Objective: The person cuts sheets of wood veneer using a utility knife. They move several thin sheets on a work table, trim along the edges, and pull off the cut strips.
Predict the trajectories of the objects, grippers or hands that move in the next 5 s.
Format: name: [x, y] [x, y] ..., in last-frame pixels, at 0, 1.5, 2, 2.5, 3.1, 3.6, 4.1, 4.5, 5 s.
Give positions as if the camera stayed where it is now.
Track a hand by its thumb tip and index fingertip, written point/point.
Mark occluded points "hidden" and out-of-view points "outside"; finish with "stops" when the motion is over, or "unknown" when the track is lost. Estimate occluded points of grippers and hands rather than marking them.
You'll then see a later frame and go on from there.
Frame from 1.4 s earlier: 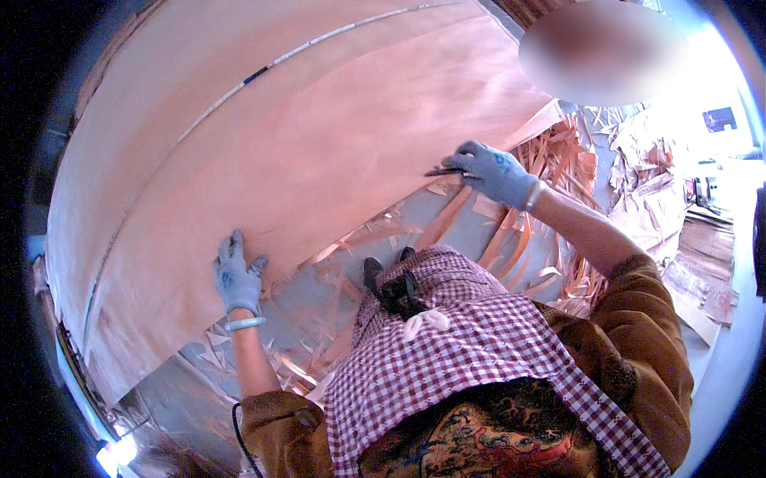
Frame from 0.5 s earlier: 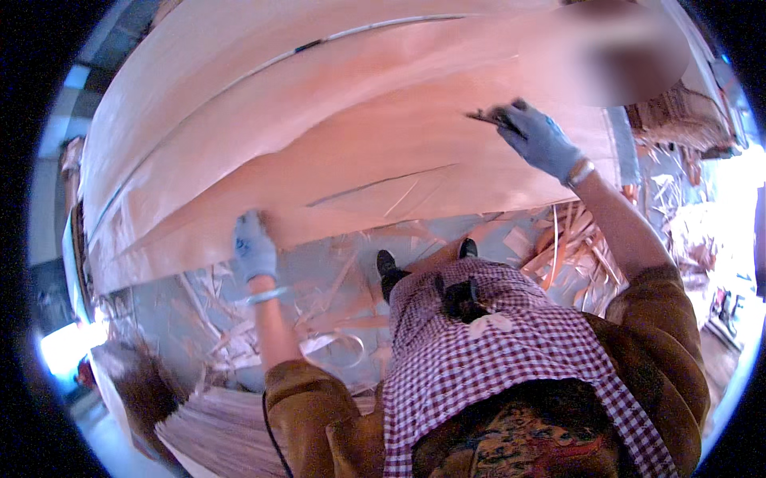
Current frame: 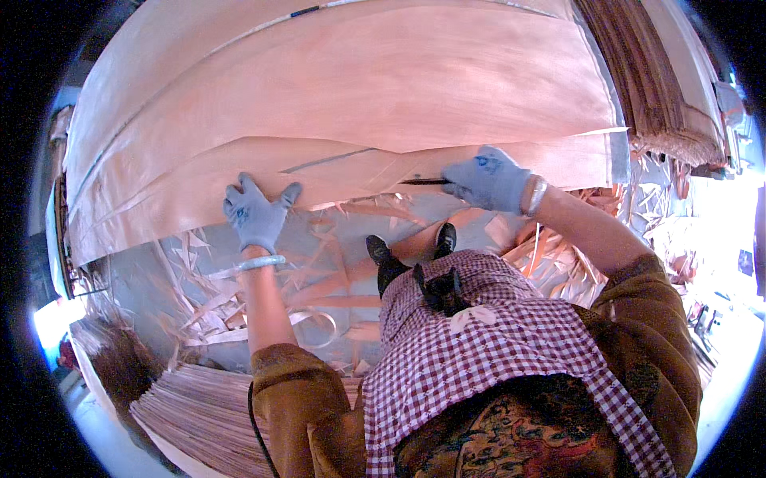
black utility knife: [429, 182] [603, 197] [571, 190] [554, 186] [544, 184] [540, 187] [575, 186] [622, 192] [613, 198]
narrow split veneer sheet: [335, 173] [392, 170] [393, 175] [397, 176] [401, 177] [430, 170] stops
left hand: [296, 190]/[244, 178] [267, 203]/[224, 187] [273, 199]/[227, 183] [270, 200]/[226, 184] [263, 201]/[221, 186] [404, 189]/[384, 166] [399, 191]/[378, 168] stops
right hand: [455, 191]/[460, 184] [610, 205]/[610, 199] [582, 196]/[584, 192] [576, 194]/[575, 190] [566, 193]/[565, 188] [563, 194]/[561, 190] [589, 186]/[584, 184] [626, 202]/[628, 197] [595, 196]/[595, 202]

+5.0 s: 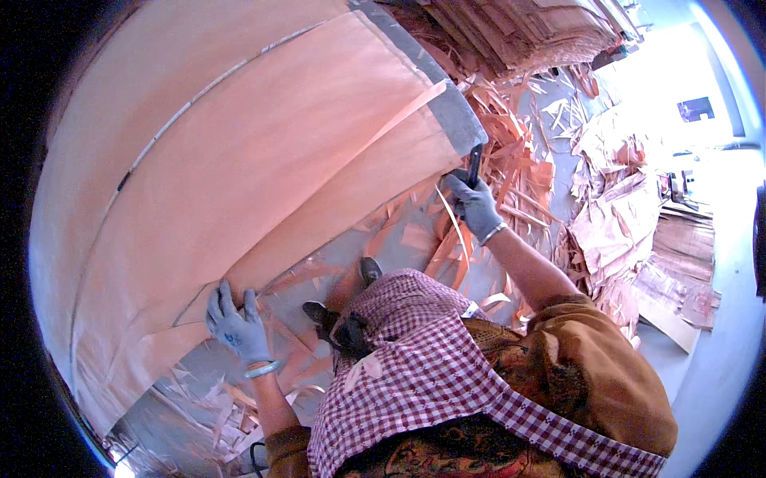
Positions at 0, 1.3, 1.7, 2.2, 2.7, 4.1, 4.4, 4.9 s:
black utility knife: [474, 166] [312, 11] [412, 285] [450, 318] [445, 243] [230, 234] [244, 258] [208, 301]
wide knotted veneer sheet: [203, 197] [128, 242] [143, 244] [153, 230] [129, 169] [112, 253] stops
narrow split veneer sheet: [239, 275] [214, 289] [180, 299] stops
white tape strip: hidden hidden hidden hidden hidden [305, 277] [303, 287] [222, 310]
left hand: [247, 292]/[223, 283] [258, 290]/[230, 279] [243, 330]/[222, 321] [222, 265]/[214, 254] [93, 192]/[88, 179] [246, 282]/[232, 259] [251, 281]/[239, 258] [222, 355]/[208, 347]
right hand: [450, 178]/[456, 183] outside [420, 306]/[403, 300] [466, 334]/[452, 330] [441, 284]/[434, 275] [241, 255]/[248, 241] [255, 279]/[266, 274] [223, 317]/[225, 304]

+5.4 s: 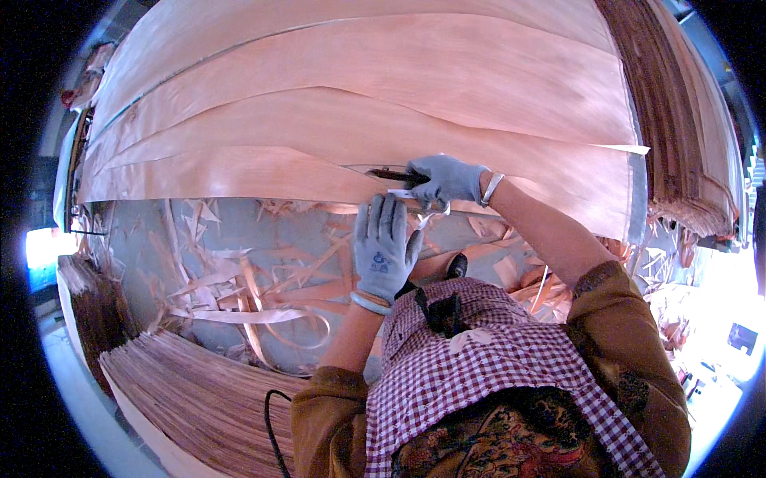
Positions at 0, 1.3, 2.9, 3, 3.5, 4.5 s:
black utility knife: [399, 176] [410, 164] [366, 225] [360, 226] [299, 129] [220, 154]
white tape strip: [413, 197] [402, 179] [388, 259] [369, 252] [308, 165] [222, 172]
left hand: [418, 234]/[399, 204] [366, 207]/[357, 182] [364, 195]/[369, 166] [362, 194]/[367, 166] [273, 185]/[268, 155] [208, 188]/[210, 162]
right hand: [413, 196]/[413, 185] [411, 182]/[407, 183] [372, 245]/[371, 236] [360, 247]/[354, 231] [295, 154]/[302, 153] [213, 168]/[224, 170]

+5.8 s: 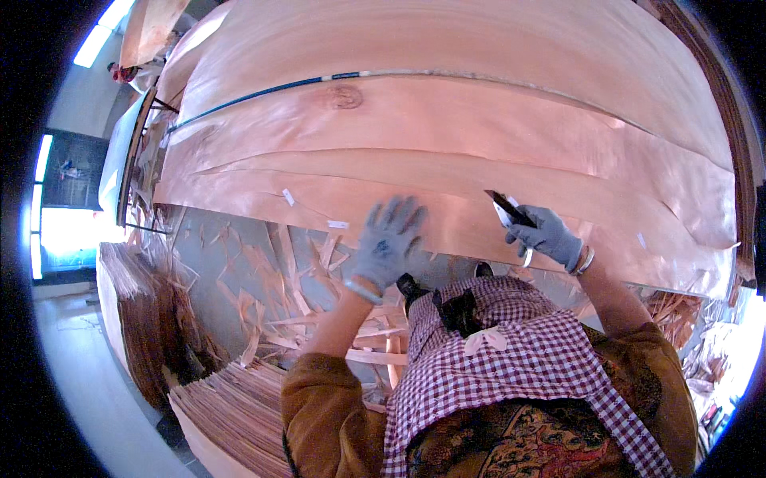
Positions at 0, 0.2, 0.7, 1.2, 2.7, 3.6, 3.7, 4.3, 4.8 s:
black utility knife: [511, 209] [453, 197] [384, 168] [382, 190] [237, 187] [215, 168] [216, 173] [196, 173] [183, 173]
narrow split veneer sheet: [455, 213] [455, 213] [455, 213] [455, 213] [455, 213] [455, 213] [455, 213] [455, 213] [149, 169]
white tape strip: [512, 229] [467, 230] [393, 203] [398, 224] [242, 203] [214, 197] [215, 197] [194, 187] [181, 184]
left hand: [421, 243]/[423, 211] [365, 234]/[359, 205] [362, 219]/[359, 191] [377, 208]/[381, 186] [256, 192]/[260, 173] [207, 193]/[210, 178] [207, 193]/[211, 179] [182, 190]/[181, 174] [174, 184]/[172, 181]
right hand: [511, 228]/[507, 226] [453, 217]/[453, 213] [382, 185]/[389, 186] [379, 210]/[387, 215] [235, 199]/[243, 198] [211, 180]/[219, 179] [211, 184]/[221, 185] [190, 184]/[197, 183] [179, 182]/[184, 182]

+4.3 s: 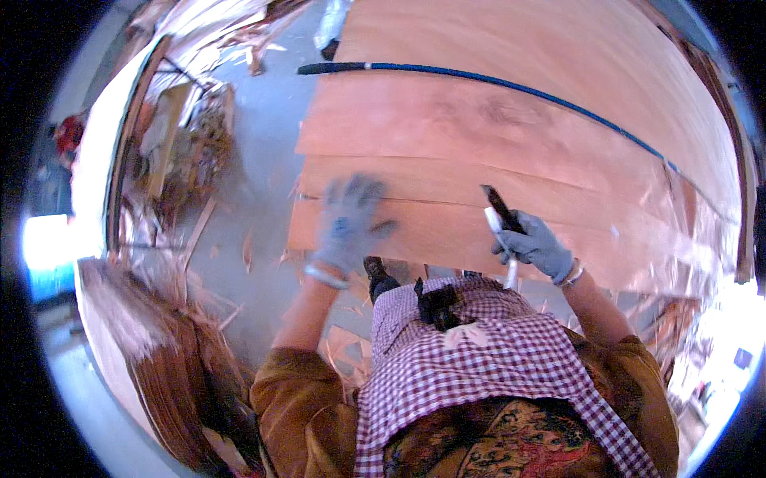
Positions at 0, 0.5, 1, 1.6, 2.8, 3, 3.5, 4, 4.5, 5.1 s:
black utility knife: [503, 210] [406, 192] [401, 195] [398, 237] [365, 212] [363, 213] [361, 241] [359, 240] [359, 246] [367, 251]
narrow split veneer sheet: [604, 249] [565, 224] [576, 223] [544, 213] [467, 217] [476, 219] [482, 220] [490, 221] [493, 227] [494, 234]
white tape strip: [503, 239] [398, 216] [399, 222] [383, 250] [341, 218] [341, 216] [340, 238] [337, 235] [337, 243] [339, 251]
left hand: [392, 227]/[384, 191] [329, 206]/[327, 198] [330, 205]/[331, 191] [379, 229]/[398, 208] [316, 208]/[323, 194] [320, 208]/[325, 199] [325, 205]/[331, 205] [328, 197]/[329, 189] [326, 203]/[324, 196] [324, 195]/[327, 189]
right hand: [500, 234]/[497, 230] [397, 211]/[401, 211] [396, 215]/[402, 218] [385, 245]/[391, 255] [344, 226]/[347, 224] [342, 226]/[347, 224] [339, 250]/[344, 252] [339, 247]/[342, 245] [338, 255]/[342, 255] [347, 255]/[349, 251]

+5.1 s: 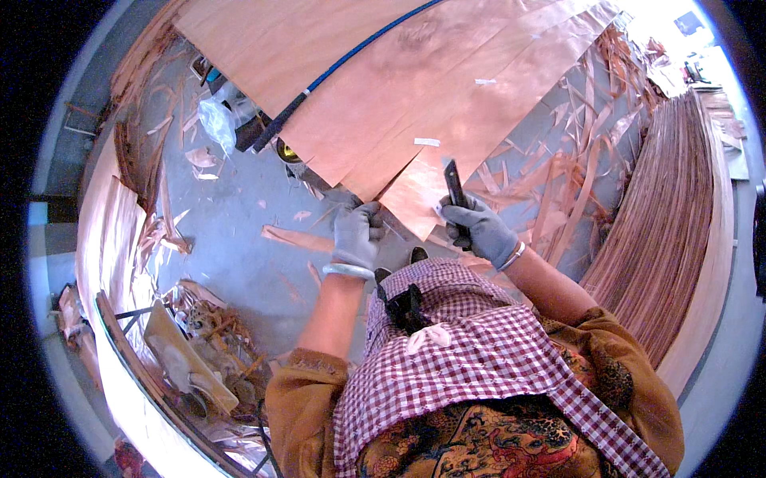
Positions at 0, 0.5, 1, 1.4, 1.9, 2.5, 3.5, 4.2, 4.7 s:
black utility knife: [455, 188] [436, 188] [436, 198] [392, 173] [391, 181] [390, 180] [402, 202] [322, 144] [252, 118]
white tape strip: [438, 214] [420, 209] [424, 218] [382, 196] [386, 203] [382, 197] hidden hidden hidden
left hand: [374, 204]/[370, 199] [382, 224]/[382, 213] [377, 213]/[372, 204] [375, 210]/[373, 203] [373, 211]/[371, 200] [376, 211]/[369, 216] [394, 233]/[399, 208] [187, 259]/[194, 249] [148, 167]/[154, 156]
right hand: [447, 206]/[442, 207] [430, 210]/[429, 212] [435, 218]/[434, 219] [391, 199]/[392, 196] [393, 202]/[404, 197] [392, 202]/[407, 198] [414, 216]/[427, 201] [319, 164]/[319, 166] [232, 142]/[232, 137]

